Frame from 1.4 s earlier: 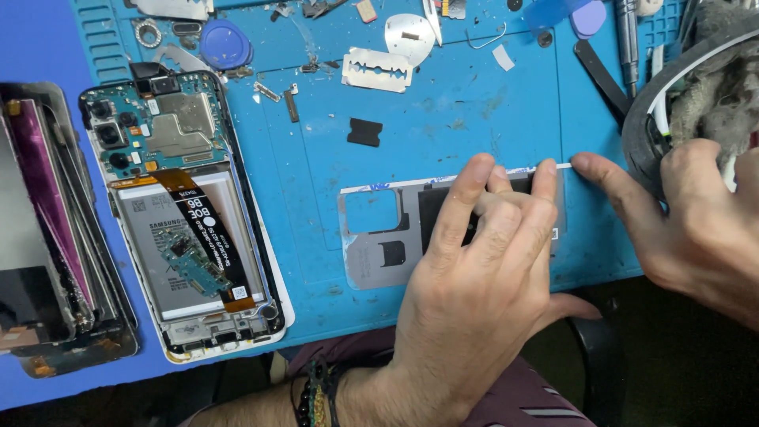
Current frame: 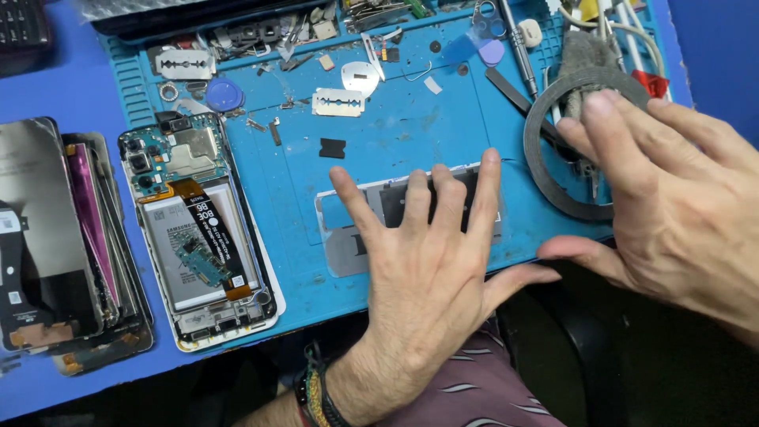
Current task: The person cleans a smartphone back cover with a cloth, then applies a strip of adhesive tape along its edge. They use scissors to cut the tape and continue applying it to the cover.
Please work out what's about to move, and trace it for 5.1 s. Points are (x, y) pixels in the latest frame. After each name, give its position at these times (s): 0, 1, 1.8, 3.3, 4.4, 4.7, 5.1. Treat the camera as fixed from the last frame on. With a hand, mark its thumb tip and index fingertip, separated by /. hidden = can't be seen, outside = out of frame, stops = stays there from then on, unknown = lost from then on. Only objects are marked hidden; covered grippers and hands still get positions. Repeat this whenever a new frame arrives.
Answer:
thin grey roll of adhesive tape: (595, 144) (654, 138) (675, 156) (650, 161) (640, 159) (648, 160) (678, 170)
left hand: (554, 263)/(490, 151) (582, 135)/(576, 152) (619, 141)/(623, 124) (605, 208)/(656, 146) (594, 218)/(595, 217) (609, 211)/(652, 165) (653, 313)/(674, 272)
right hand: (537, 248)/(592, 99) (670, 193)/(732, 115) (656, 170)/(654, 146) (658, 223)/(651, 204) (598, 335)/(586, 321) (546, 350)/(535, 338) (550, 337)/(552, 325)

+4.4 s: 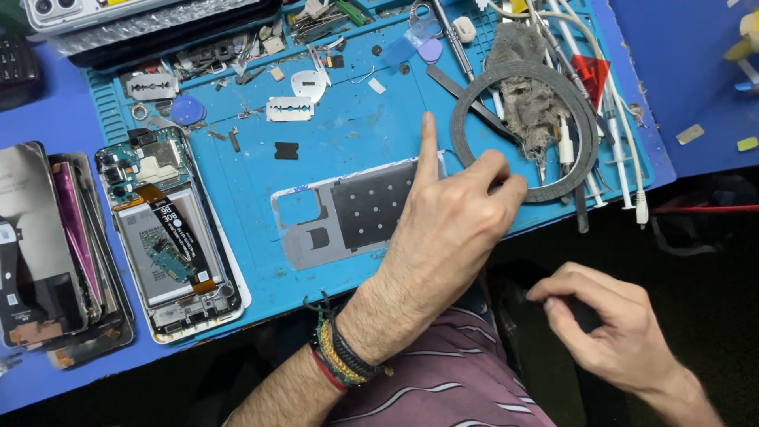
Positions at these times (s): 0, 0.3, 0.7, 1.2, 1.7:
left hand: (502, 192)/(502, 191) (513, 184)/(533, 135) (539, 264)/(550, 224) (480, 314)/(482, 294) (413, 321)/(409, 326)
right hand: (549, 307)/(534, 295) (507, 331)/(494, 320) (512, 318)/(512, 306) (493, 318)/(479, 302) (582, 300)/(569, 274)

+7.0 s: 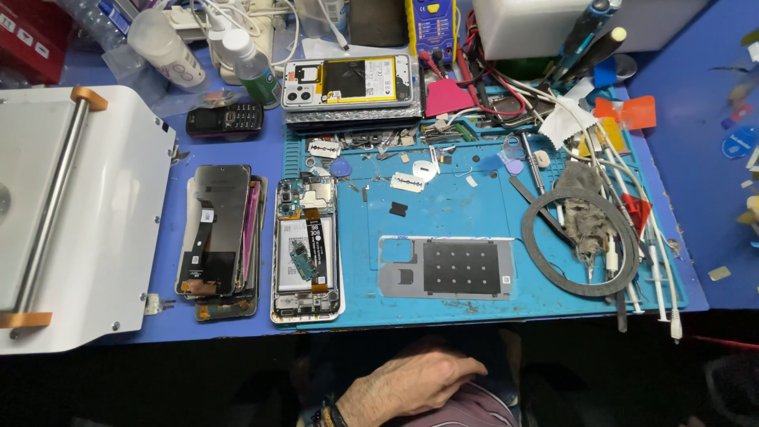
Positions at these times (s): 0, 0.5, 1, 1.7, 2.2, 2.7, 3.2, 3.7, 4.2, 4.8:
small metal scissors: hidden hidden hidden hidden hidden (497, 414) (487, 382) (457, 341) (450, 334) (448, 340)
left hand: (457, 383)/(479, 372) (454, 388)/(479, 376) (464, 400)/(490, 391) (467, 404)/(486, 392) (465, 406)/(488, 393) (484, 416)/(504, 403) (468, 386)/(471, 385) (442, 356)/(437, 348) (432, 350)/(410, 288) (421, 359)/(416, 319)

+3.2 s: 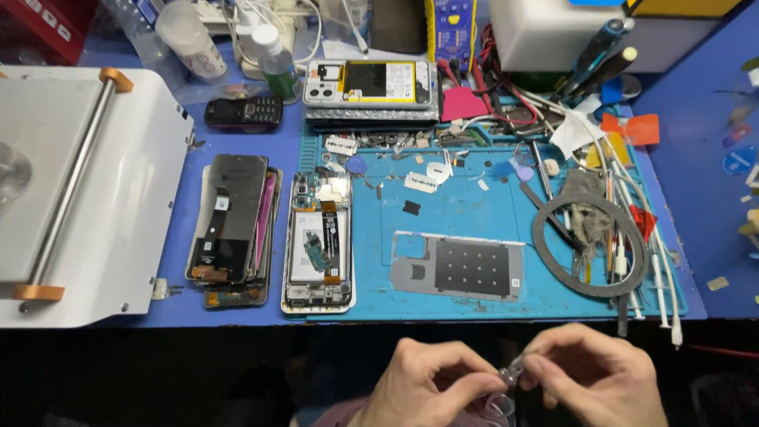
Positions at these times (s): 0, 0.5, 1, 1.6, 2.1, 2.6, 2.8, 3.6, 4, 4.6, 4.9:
small metal scissors: (508, 380) (482, 337) (476, 330) (472, 336) (465, 352) (479, 362) (463, 362) (497, 366) (489, 390) (568, 312) (563, 307)
left hand: (491, 382)/(494, 381) (469, 352)/(464, 343) (459, 345)/(438, 283) (446, 353)/(443, 314) (429, 364)/(431, 354) (402, 364)/(389, 371) (428, 367)/(428, 346) (407, 412)/(437, 361) (463, 394)/(457, 401) (527, 359)/(486, 363) (523, 304)/(504, 228)
right hand: (531, 365)/(530, 353) (488, 367)/(498, 339) (509, 366)/(519, 349) (499, 353)/(492, 327) (497, 374)/(484, 341) (506, 385)/(498, 359) (498, 386)/(487, 356) (524, 393)/(515, 358) (526, 405)/(505, 378) (559, 335)/(566, 343) (555, 331)/(564, 340)

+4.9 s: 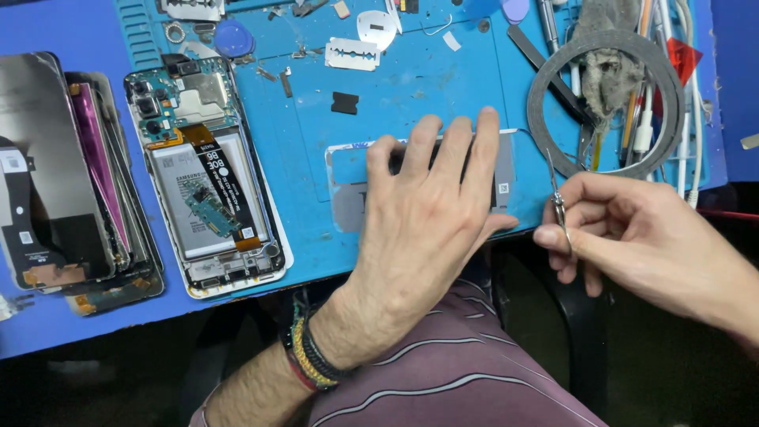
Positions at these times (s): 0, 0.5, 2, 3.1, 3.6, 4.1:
thin grey roll of adhesive tape: (605, 107) (605, 107) (605, 107) (605, 107) (605, 107) (625, 76)
small metal scissors: (559, 205) (564, 211) (558, 156) (691, 116) outside outside
left hand: (509, 216)/(489, 113) (516, 207)/(495, 105) (514, 202)/(514, 111) (518, 167)/(513, 109) unknown
right hand: (545, 237)/(554, 245) (558, 248)/(566, 248) (554, 181)/(573, 207) (662, 142)/(698, 93) outside (593, 164)/(606, 119)

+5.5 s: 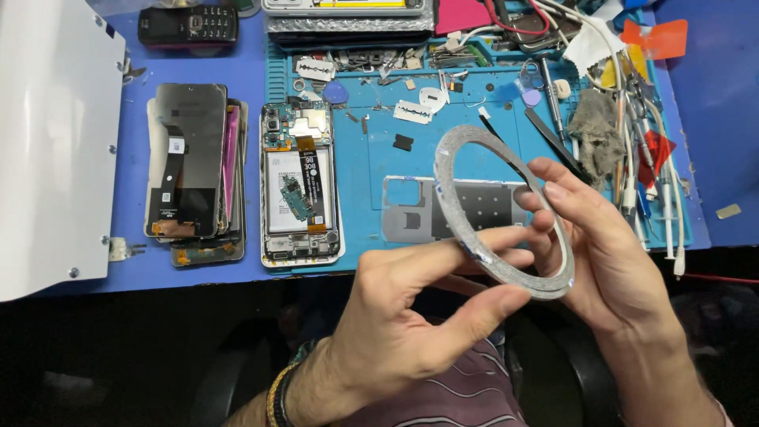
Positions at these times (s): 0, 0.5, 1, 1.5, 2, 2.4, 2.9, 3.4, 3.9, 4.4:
thin grey roll of adhesive tape: (504, 212) (516, 218) (526, 216) (559, 227) (556, 227) (544, 223) (512, 231) (507, 233) (522, 230) (530, 230)
left hand: (513, 307)/(522, 239) (478, 238)/(502, 216) (479, 236)/(505, 223) (505, 249)/(526, 242) (504, 251)/(524, 244) (504, 260)/(519, 247) (470, 258)/(488, 253) (512, 290)/(514, 272) (510, 270)/(513, 257) (428, 168)/(514, 180)
right hand: (559, 194)/(538, 162) (572, 192)/(536, 177) (570, 183)/(531, 166) (533, 185)/(512, 179) (506, 212)/(503, 206) (542, 214)/(525, 164) (680, 214)/(685, 190) (602, 163)/(596, 138) (665, 135)/(676, 110) (525, 227)/(508, 225)

